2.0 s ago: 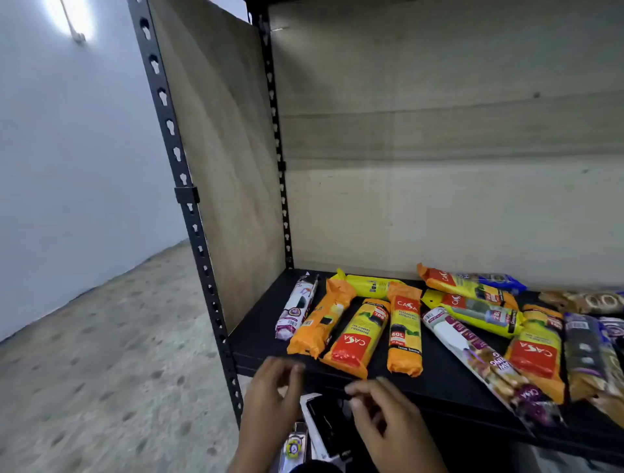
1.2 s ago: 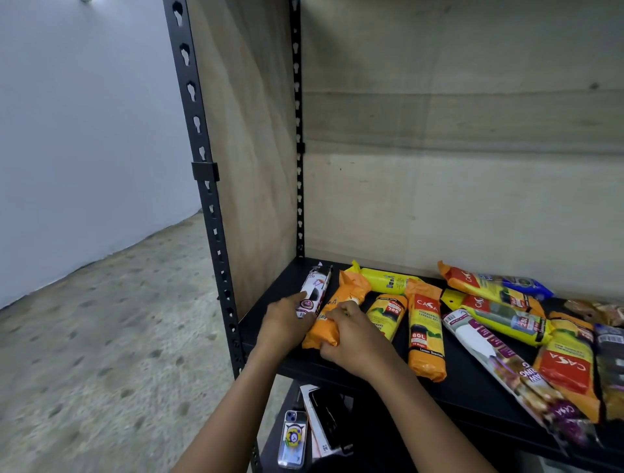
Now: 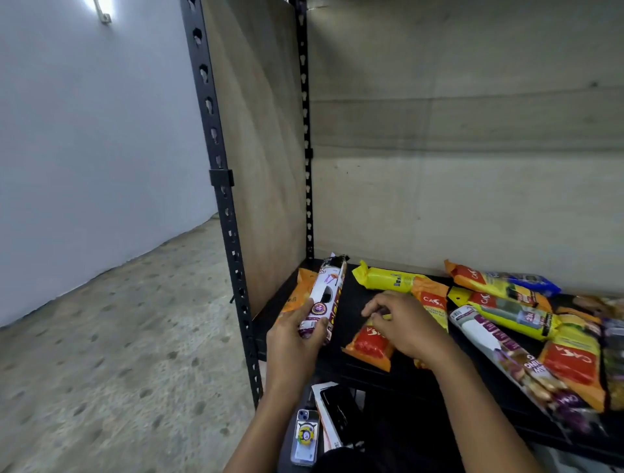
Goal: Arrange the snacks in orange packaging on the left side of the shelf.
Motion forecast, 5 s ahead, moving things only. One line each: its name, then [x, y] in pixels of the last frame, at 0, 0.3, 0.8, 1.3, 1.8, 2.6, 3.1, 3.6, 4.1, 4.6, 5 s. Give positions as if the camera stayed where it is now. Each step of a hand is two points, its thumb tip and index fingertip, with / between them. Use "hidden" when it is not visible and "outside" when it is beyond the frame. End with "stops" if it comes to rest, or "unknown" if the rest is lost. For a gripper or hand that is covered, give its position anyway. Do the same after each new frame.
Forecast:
orange and yellow CASA packet: [374, 338] [374, 338] [374, 338] [374, 338] [397, 321] [359, 318] [334, 312] [337, 304] [330, 318] stops
orange and yellow CASA packet: [434, 312] [434, 312] [434, 312] [434, 312] [437, 314] [399, 324] [364, 316] [367, 318] [381, 307] stops
orange and yellow CASA packet: [495, 285] [495, 285] [495, 285] [495, 285] [495, 285] [495, 285] [495, 285] [495, 285] [495, 285] [503, 285] [510, 292]
orange and yellow CASA packet: [573, 357] [573, 357] [573, 357] [573, 357] [573, 357] [573, 357] [573, 357] [573, 357] [573, 357] [581, 328] [577, 332]
white and purple packet: [325, 295] [403, 300] [496, 332] [507, 334] [497, 341] stops
left hand: [323, 320]/[312, 298] [404, 323]/[390, 298] [507, 364]/[482, 335] [507, 348]/[495, 328] [399, 336]/[387, 313] [363, 334]/[353, 315] [342, 326]/[330, 310] [356, 318]/[348, 308] [456, 307]/[456, 296] [457, 286]/[464, 268] [472, 288]/[486, 271]
right hand: [370, 314]/[363, 317] [455, 346]/[452, 344] [529, 377]/[520, 355] [541, 357]/[529, 344] [423, 336]/[430, 308] [393, 346]/[401, 327] [354, 334]/[364, 318] [374, 321]/[374, 311] [489, 302]/[484, 292] [556, 335]/[582, 318] [540, 341]/[571, 341]

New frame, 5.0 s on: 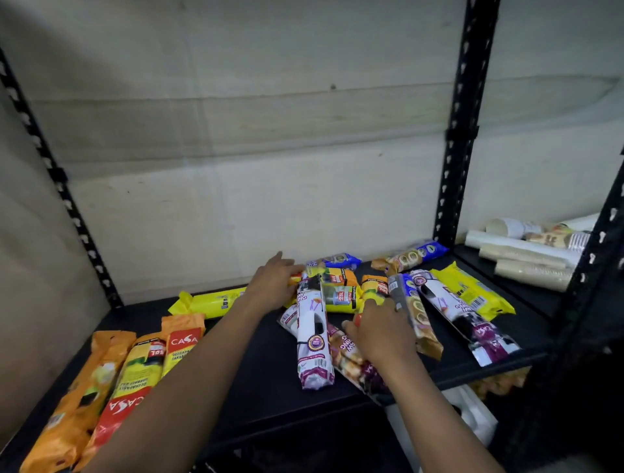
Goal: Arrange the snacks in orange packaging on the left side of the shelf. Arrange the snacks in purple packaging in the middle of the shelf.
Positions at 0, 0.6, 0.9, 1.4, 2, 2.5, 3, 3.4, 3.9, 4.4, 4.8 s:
orange and yellow CASA packet: [325, 277] [309, 265] [260, 265] [130, 321] [88, 381] [94, 377] [83, 398] stops
orange and yellow CASA packet: [372, 295] [372, 301] [337, 286] [204, 338] [137, 384] [139, 388] stops
white and purple packet: [313, 335] [313, 335] [313, 335] [313, 335] [313, 335] [313, 335] [313, 335] [309, 339] [302, 335] [232, 345] [231, 351]
purple and white packet with golden picture: [344, 355] [344, 355] [344, 355] [344, 355] [344, 355] [344, 355] [344, 355] [344, 355] [338, 353] [291, 350] [271, 351]
left hand: [295, 285]/[303, 264] [283, 280]/[277, 260] [244, 289]/[236, 264] [125, 344]/[105, 325] [96, 390]/[71, 385] [106, 388]/[97, 384] [241, 339]/[239, 331] [318, 333]/[308, 313] [324, 352]/[306, 317] [255, 363]/[234, 332] [254, 369]/[234, 339]
right hand: [347, 319]/[368, 308] [364, 306]/[376, 295] [330, 294]/[339, 279] [187, 352]/[200, 326] [100, 402]/[132, 366] [141, 371]/[143, 351] [311, 313]/[301, 302] [354, 318]/[350, 304] [328, 373]/[326, 335] [283, 357]/[293, 329] [262, 360]/[276, 333]

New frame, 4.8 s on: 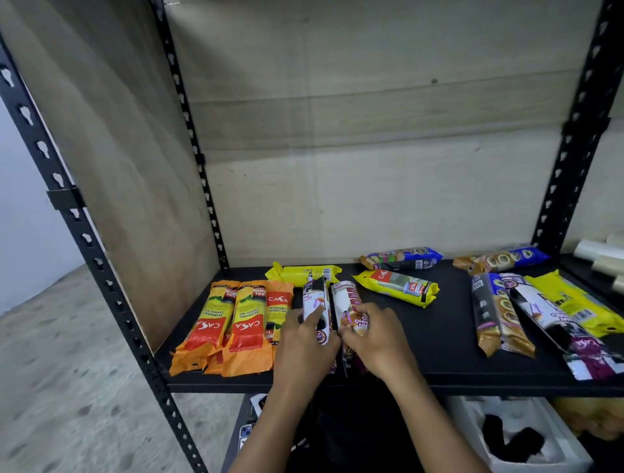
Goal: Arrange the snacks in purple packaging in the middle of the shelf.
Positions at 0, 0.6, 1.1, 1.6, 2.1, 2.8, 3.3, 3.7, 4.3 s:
white and purple packet: [317, 312] [319, 314] [316, 331] stops
purple and white packet with golden picture: [351, 318] [349, 327] [364, 331] stops
white and purple packet: [556, 325] [556, 325] [556, 325] [544, 310] [539, 308] [484, 293] [391, 310] [381, 318] [391, 338]
left hand: [335, 330]/[320, 303] [334, 324]/[323, 306] [379, 318]/[375, 306] [480, 334]/[473, 319] [482, 344]/[481, 322] [447, 332]/[441, 309] [354, 316]/[347, 311] [352, 318]/[346, 312] [364, 307]/[359, 305]
right hand: [343, 324]/[356, 306] [347, 320]/[352, 310] [401, 307]/[399, 299] [526, 312]/[530, 299] [533, 336]/[552, 319] [479, 314]/[495, 305] [386, 334]/[398, 324] [373, 343]/[386, 333] [415, 318]/[414, 309]

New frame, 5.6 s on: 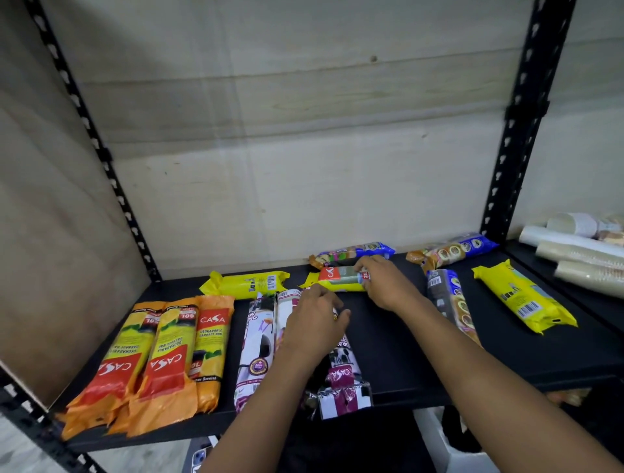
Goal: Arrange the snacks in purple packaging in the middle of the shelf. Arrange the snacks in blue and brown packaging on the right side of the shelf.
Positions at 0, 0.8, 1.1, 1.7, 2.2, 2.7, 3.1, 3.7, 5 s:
blue and brown packet: [351, 255] [365, 253] [365, 252] [386, 247] [394, 346] [389, 348] [389, 342] stops
blue and brown packet with grey back: [451, 303] [450, 300] [452, 301] [450, 298] [425, 326] [411, 327] [421, 333] stops
blue and brown packet: [451, 252] [451, 252] [451, 252] [451, 252] [451, 252] [451, 252] [451, 252] [454, 251] [447, 299]
left hand: [347, 307]/[340, 305] [360, 253]/[359, 248] [357, 255]/[355, 249] [359, 247]/[371, 235] [370, 321]/[390, 326] [364, 326]/[382, 321] [377, 315]/[386, 313] [383, 320]/[386, 315] [381, 323]/[386, 316]
right hand: [367, 283]/[357, 269] [428, 307]/[448, 288] [432, 312]/[454, 291] [441, 303]/[447, 288] [421, 322]/[421, 312] [406, 327]/[412, 311] [430, 277]/[435, 276] [444, 266]/[432, 245] [442, 261]/[436, 269]

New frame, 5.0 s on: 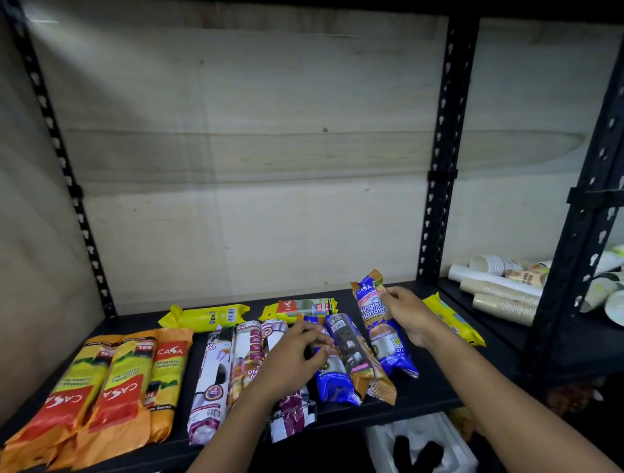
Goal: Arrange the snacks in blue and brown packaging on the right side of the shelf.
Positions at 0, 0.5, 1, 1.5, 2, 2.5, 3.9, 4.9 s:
blue and brown packet: [382, 324] [382, 342] stops
yellow packet with red CASA label: [300, 309] [300, 309] [298, 308] [300, 309] [298, 308] [340, 286] [452, 334] [445, 335]
yellow packet with barcode: [454, 320] [454, 320] [454, 320] [436, 311] [439, 314] [450, 314] [471, 319] [480, 334]
left hand: [328, 347]/[333, 342] [328, 347]/[333, 341] [331, 305]/[332, 302] [320, 315]/[330, 293] [323, 320]/[319, 293] [359, 303]/[367, 275] [454, 355]/[472, 339] [282, 318]/[282, 316]
right hand: [381, 293]/[377, 300] [373, 312]/[373, 311] [399, 307]/[403, 297] [424, 321]/[434, 302] [436, 335]/[436, 310] [455, 334]/[453, 317] [483, 332]/[472, 327] [302, 322]/[298, 309]

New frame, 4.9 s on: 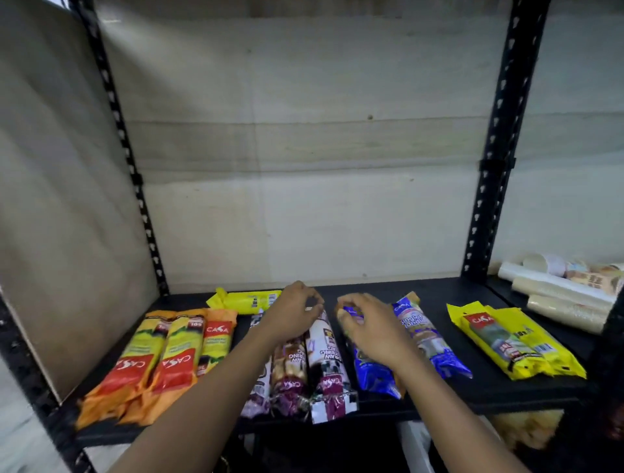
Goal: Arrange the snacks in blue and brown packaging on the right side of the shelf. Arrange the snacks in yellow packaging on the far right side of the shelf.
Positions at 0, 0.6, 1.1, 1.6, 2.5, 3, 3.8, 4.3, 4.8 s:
yellow packet with barcode: [539, 341] [539, 341] [539, 341] [539, 341] [539, 341] [532, 326] [549, 344] [554, 333] [537, 334]
yellow packet with barcode: [246, 300] [248, 300] [273, 284] [403, 295] [480, 344] [477, 334] stops
left hand: [321, 306]/[321, 304] [243, 311]/[260, 288] [266, 294]/[282, 272] [379, 306]/[407, 285] [439, 330]/[480, 327] [440, 326]/[450, 324] [496, 364]/[497, 350] [494, 365]/[496, 351] [490, 371]/[508, 348]
right hand: [342, 311]/[339, 298] [295, 346]/[301, 329] [320, 314]/[320, 311] [453, 328]/[443, 321] [530, 347]/[516, 342] [531, 347]/[516, 340] [575, 391]/[544, 351] [577, 337]/[568, 323] [565, 358]/[564, 353]

